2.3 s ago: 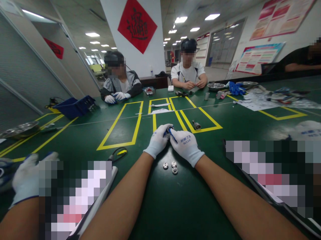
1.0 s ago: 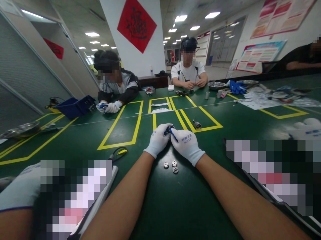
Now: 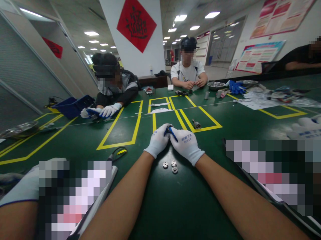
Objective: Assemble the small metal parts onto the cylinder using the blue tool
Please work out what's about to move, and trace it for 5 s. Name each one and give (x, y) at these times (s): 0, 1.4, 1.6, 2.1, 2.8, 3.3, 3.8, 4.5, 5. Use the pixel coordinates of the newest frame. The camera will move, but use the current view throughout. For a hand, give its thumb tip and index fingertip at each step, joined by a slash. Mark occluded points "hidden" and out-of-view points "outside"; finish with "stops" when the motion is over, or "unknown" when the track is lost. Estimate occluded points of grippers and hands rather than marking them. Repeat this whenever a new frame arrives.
right hand: (172, 135)/(171, 131) (175, 131)/(181, 136) (174, 131)/(181, 138) (174, 132)/(181, 138) stops

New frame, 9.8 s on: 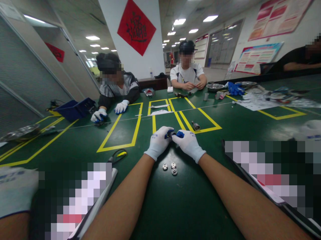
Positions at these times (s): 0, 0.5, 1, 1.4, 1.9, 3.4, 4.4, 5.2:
dark metal cylinder with shaft: (170, 134) (170, 134) (169, 134) (170, 134) (169, 135) (169, 134) (169, 132) (180, 132)
left hand: (170, 137)/(173, 130) (170, 137)/(174, 130) (170, 137)/(173, 130) (171, 137)/(174, 130) (170, 137)/(174, 131) (171, 136)/(173, 130) (170, 135)/(172, 129) (166, 133)/(162, 123)
right hand: (173, 136)/(179, 141) (173, 136)/(178, 140) (174, 133)/(181, 140) (174, 133)/(180, 140) (173, 135)/(179, 141) (173, 134)/(180, 142) (173, 132)/(175, 128) (179, 134)/(182, 126)

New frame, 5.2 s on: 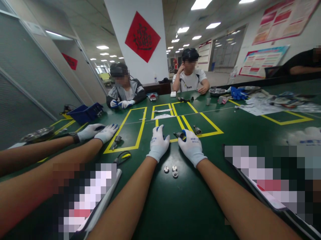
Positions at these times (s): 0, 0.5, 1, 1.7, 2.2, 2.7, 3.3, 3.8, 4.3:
dark metal cylinder with shaft: (117, 141) hidden hidden (164, 133) stops
left hand: (168, 136)/(164, 127) (135, 132)/(130, 127) (135, 141)/(131, 139) (168, 137)/(168, 131) stops
right hand: (181, 137)/(183, 130) (180, 138)/(181, 134) (181, 139)/(182, 135) (185, 137)/(187, 133) (174, 143)/(173, 139) (174, 143)/(178, 135) (173, 143)/(181, 133) stops

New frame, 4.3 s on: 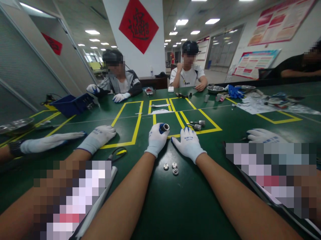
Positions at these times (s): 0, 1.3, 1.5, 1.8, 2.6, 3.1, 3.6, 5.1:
dark metal cylinder with shaft: (165, 127) (165, 127) (165, 127) (165, 128) (165, 127) (170, 130) (174, 133) (176, 133)
small round silver metal disc: (175, 165) (175, 165) (175, 165) (175, 165) (174, 165) (176, 134) stops
left hand: (168, 130)/(165, 126) (168, 130)/(165, 126) (168, 130)/(165, 126) (168, 130)/(165, 126) (168, 130)/(165, 126) (172, 133)/(171, 127) (175, 137)/(177, 130) (179, 138)/(179, 126)
right hand: (173, 138)/(182, 130) (178, 134)/(180, 139) (178, 134)/(180, 141) (177, 136)/(180, 142) (175, 163)/(171, 159) (178, 136)/(177, 132) (177, 134)/(180, 132) (178, 132)/(179, 132)

